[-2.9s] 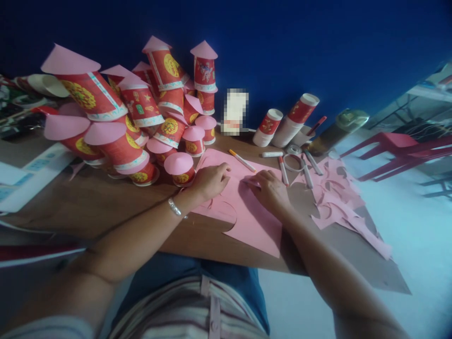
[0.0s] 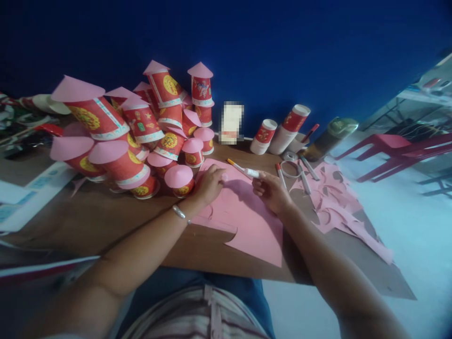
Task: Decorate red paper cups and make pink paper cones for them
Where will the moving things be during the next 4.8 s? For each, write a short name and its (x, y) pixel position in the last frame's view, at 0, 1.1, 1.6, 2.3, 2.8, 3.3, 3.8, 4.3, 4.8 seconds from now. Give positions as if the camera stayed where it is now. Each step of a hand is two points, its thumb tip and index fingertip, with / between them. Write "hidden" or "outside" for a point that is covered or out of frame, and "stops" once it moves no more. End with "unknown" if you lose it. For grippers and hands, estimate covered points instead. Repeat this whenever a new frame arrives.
white glue pen: (253, 173) (243, 189) (243, 190) (249, 186) (255, 185) (270, 171) (267, 172) (245, 186) (240, 187)
small pink paper cone piece: (232, 186) hidden hidden (232, 200) (232, 200) (234, 195) (234, 196) stops
left hand: (219, 181)/(228, 173) (242, 192)/(240, 189) (244, 194)/(241, 189) (225, 186)/(227, 188) (227, 189)/(230, 189) (229, 199)/(236, 184) (234, 187)/(231, 187) (227, 185)/(230, 182) (223, 192)/(227, 194)
right hand: (258, 174)/(261, 181) (252, 177)/(251, 204) (250, 178)/(249, 202) (246, 187)/(247, 186) (254, 182)/(257, 185) (272, 165)/(275, 174) (268, 167)/(271, 176) (240, 187)/(245, 190) (237, 190)/(239, 191)

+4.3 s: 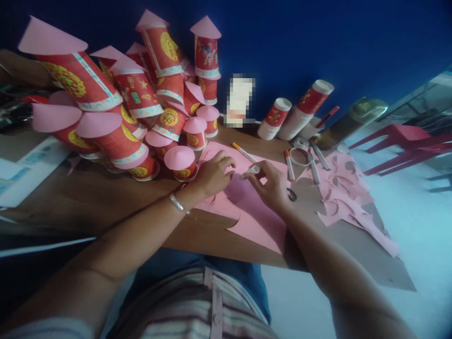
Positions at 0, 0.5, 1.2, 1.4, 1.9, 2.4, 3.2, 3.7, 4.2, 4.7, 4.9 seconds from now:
white glue pen: (251, 171) (246, 173) (248, 170) (249, 168) (254, 169) (249, 165) (250, 166) (246, 171) (265, 161) (244, 170) (246, 167)
left hand: (231, 171)/(235, 167) (227, 178)/(231, 179) (230, 177)/(230, 179) (230, 176)/(228, 179) (227, 178)/(229, 180) (230, 176)/(229, 180) (230, 175)/(229, 179) (229, 176)/(230, 179) (229, 178)/(230, 179) (243, 174)/(243, 167) (242, 171)/(241, 167)
right hand: (246, 173)/(250, 176) (241, 176)/(244, 177) (243, 173)/(245, 174) (246, 172)/(246, 173) (249, 171)/(250, 174) (246, 169)/(247, 172) (247, 168)/(249, 170) (242, 174)/(243, 175) (266, 160)/(265, 164) (254, 169)/(251, 169) (255, 170)/(252, 168)

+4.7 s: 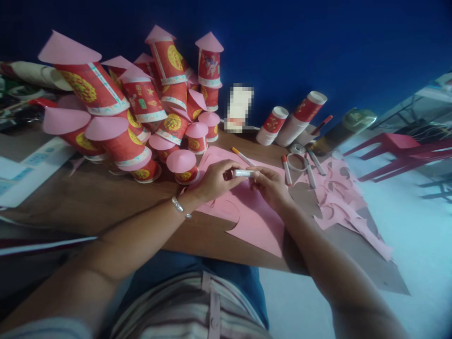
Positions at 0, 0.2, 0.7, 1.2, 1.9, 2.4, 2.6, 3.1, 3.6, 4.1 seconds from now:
white glue pen: (244, 173) (245, 171) (244, 175) (259, 158) (250, 165) (247, 168) (247, 168) (244, 170) (245, 171) (248, 171)
left hand: (242, 177)/(242, 171) (242, 175)/(241, 171) (244, 177)/(241, 175) (236, 171)/(235, 156) (237, 164)/(234, 162) (239, 168)/(235, 166) (237, 174)/(235, 160) (237, 191)/(241, 173) (241, 170)/(233, 170) (243, 177)/(239, 181)
right hand: (253, 173)/(250, 173) (254, 174)/(251, 172) (257, 168)/(256, 180) (266, 161)/(266, 165) (258, 167)/(258, 167) (253, 170)/(253, 168) (254, 169)/(254, 167) (244, 180)/(244, 174) (245, 179)/(249, 182) (246, 176)/(248, 179)

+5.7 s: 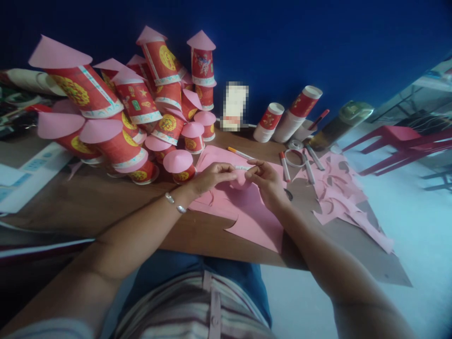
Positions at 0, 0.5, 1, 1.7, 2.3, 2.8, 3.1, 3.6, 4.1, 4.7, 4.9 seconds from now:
small pink paper cone piece: (239, 179) (238, 182) (238, 183) (234, 175) (235, 175) (237, 173) (237, 173) (237, 171) (238, 170) stops
left hand: (238, 176)/(235, 181) (242, 181)/(233, 182) (242, 183)/(234, 184) (236, 170)/(231, 171) (236, 166)/(229, 173) (236, 167)/(232, 171) (238, 167)/(232, 172) (237, 165)/(230, 171) (235, 164)/(232, 169) (234, 163)/(232, 161) (234, 164)/(230, 159)

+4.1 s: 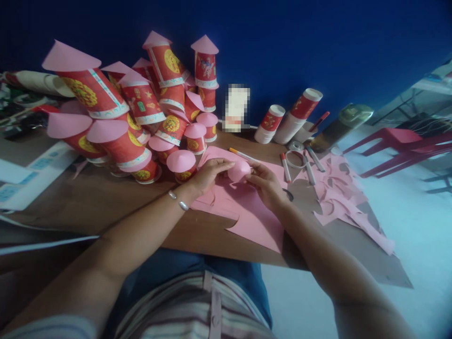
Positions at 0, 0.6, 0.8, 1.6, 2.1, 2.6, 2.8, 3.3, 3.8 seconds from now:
left hand: (237, 164)/(234, 169) (236, 163)/(233, 162) (235, 164)/(231, 159) (236, 168)/(234, 162) (237, 167)/(235, 164) (233, 162)/(232, 162) (232, 161)/(231, 161) (239, 170)/(234, 168) (230, 161)/(225, 157)
right hand: (245, 177)/(246, 164) (247, 173)/(250, 164) (250, 170)/(251, 163) (246, 173)/(248, 162) (246, 173)/(249, 162) (246, 175)/(247, 162) (245, 175)/(247, 163) (245, 175)/(247, 161) (251, 168)/(253, 160)

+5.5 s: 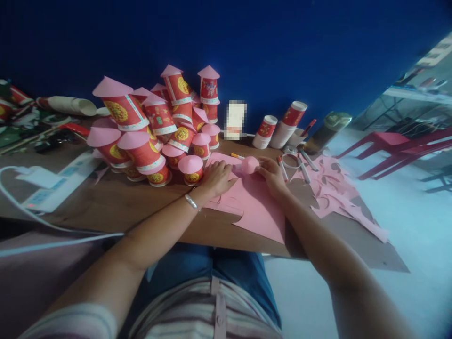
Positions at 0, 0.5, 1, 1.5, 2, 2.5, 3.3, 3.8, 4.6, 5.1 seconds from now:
white glue pen: (237, 172) (237, 172) (237, 172) (237, 172) (245, 166) (252, 158) stops
small pink paper cone piece: (250, 165) (241, 172) (234, 171) (232, 170) (231, 172) (231, 169) (227, 164) stops
left hand: (237, 180)/(233, 173) (227, 171)/(232, 171) (221, 169)/(229, 164) (232, 175)/(233, 164) (232, 177)/(233, 167) (231, 176)/(231, 166) (234, 176)/(237, 175) (236, 177)/(238, 178) stops
right hand: (256, 167)/(258, 160) (249, 171)/(248, 164) (247, 173)/(241, 169) (245, 175)/(239, 170) (247, 175)/(240, 168) (256, 170)/(253, 168) (310, 168)/(305, 166) (288, 171)/(288, 175) (310, 165)/(318, 166) (320, 161)/(320, 164)

